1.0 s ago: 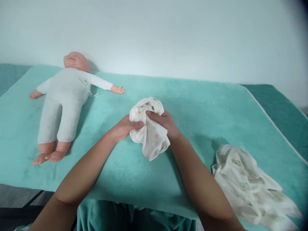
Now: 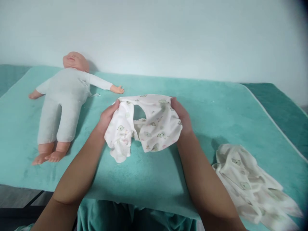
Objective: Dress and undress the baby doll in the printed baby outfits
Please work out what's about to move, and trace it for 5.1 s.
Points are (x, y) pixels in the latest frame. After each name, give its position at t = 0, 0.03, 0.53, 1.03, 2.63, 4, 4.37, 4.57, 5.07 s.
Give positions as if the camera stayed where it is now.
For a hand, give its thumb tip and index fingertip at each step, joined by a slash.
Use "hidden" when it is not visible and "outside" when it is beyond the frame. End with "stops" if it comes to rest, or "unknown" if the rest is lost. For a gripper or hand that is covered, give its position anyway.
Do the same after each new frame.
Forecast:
printed baby pants: (144, 124) (144, 124) (141, 125) outside stops
printed baby shirt: (249, 184) (249, 184) (249, 184) (249, 184) (248, 196) hidden hidden hidden outside
left hand: (118, 99)/(127, 109) (119, 99)/(128, 108) (131, 103)/(128, 102) (108, 110)/(110, 102) (31, 124)/(24, 118) unknown

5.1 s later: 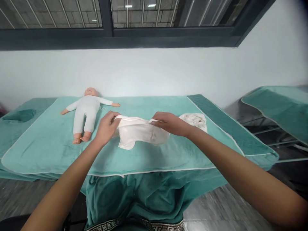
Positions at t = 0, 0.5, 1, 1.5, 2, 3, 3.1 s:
printed baby shirt: (141, 131) (136, 137) (138, 124) (140, 124) (135, 130) (134, 123) (134, 123)
left hand: (119, 118)/(121, 118) (132, 119)/(131, 121) (107, 112)/(111, 108) (109, 107)/(110, 104) (125, 120)/(123, 118) (128, 121)/(131, 117) (127, 122)/(129, 119)
right hand: (152, 123)/(154, 127) (138, 117)/(146, 119) (164, 110)/(162, 108) (170, 110)/(166, 109) (141, 119)/(143, 114) (137, 119)/(134, 116) (136, 120)/(135, 116)

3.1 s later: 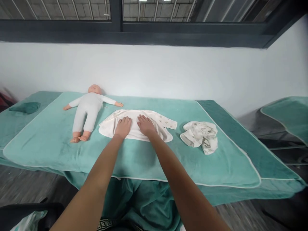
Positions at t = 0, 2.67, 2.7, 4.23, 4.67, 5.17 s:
printed baby shirt: (136, 126) (136, 126) (136, 126) hidden (129, 120) (129, 122)
baby doll: (90, 108) (137, 126) (138, 126) (140, 127) stops
right hand: (139, 122)/(138, 117) (139, 103)/(144, 102) (139, 104)/(145, 103) (126, 112)/(127, 112) (138, 107)/(136, 105) (149, 114)/(152, 110)

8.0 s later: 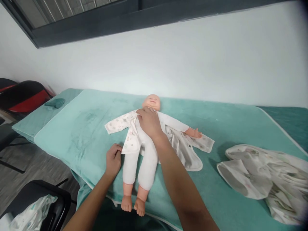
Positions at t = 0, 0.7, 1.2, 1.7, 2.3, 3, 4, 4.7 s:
printed baby shirt: (134, 135) (139, 132) (140, 132) (142, 132) (169, 143) (165, 143) (167, 141) (148, 134)
left hand: (120, 151)/(123, 154) (120, 151)/(123, 146) (131, 151)/(135, 147) (140, 144)/(144, 138) (169, 126)/(177, 117) (164, 116)/(169, 115) (172, 120)/(174, 113) (142, 108)/(148, 106)
right hand: (140, 115)/(136, 115) (156, 109)/(155, 107) (151, 118)/(149, 113) (193, 125)/(194, 126) (190, 119)/(194, 118) (182, 130)/(182, 130) (183, 124)/(182, 118) (167, 148)/(157, 136)

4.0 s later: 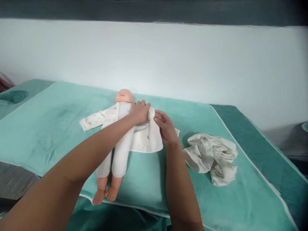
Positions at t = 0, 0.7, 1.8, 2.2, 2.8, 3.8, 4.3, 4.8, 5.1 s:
printed baby shirt: (143, 135) (126, 129) (123, 130) (121, 125) stops
left hand: (148, 116)/(150, 109) (120, 103)/(126, 101) (123, 104)/(123, 105) (124, 97)/(125, 101) (125, 100)/(124, 101) (123, 101)/(123, 100) stops
right hand: (155, 118)/(155, 112) (140, 140)/(132, 130) (126, 106)/(130, 109) (129, 98)/(128, 101) (127, 101)/(127, 100) (127, 101)/(128, 101) (127, 101)/(128, 101) (126, 100)/(127, 100) (123, 104)/(123, 101)

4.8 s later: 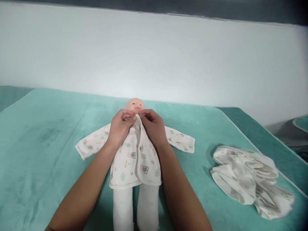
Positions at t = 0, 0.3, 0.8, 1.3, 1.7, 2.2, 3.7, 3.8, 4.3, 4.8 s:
printed baby shirt: (136, 154) (136, 155) (136, 154) (136, 155) (136, 156) (138, 155) (138, 149) (138, 149) (138, 145) (136, 147)
left hand: (137, 117)/(134, 115) (135, 118)/(133, 115) (135, 118)/(134, 116) (134, 126)/(132, 130) (137, 136)/(136, 132) (138, 134)/(136, 133) (118, 123)/(118, 123) (122, 126)/(122, 122) (116, 124)/(122, 121) (125, 135)/(118, 139)
right hand: (140, 115)/(139, 114) (136, 121)/(135, 116) (142, 117)/(141, 112) (137, 135)/(147, 140) (141, 133)/(141, 136) (142, 131)/(142, 133) (157, 118)/(157, 122) (153, 121)/(154, 121) (202, 151)/(209, 143) unknown

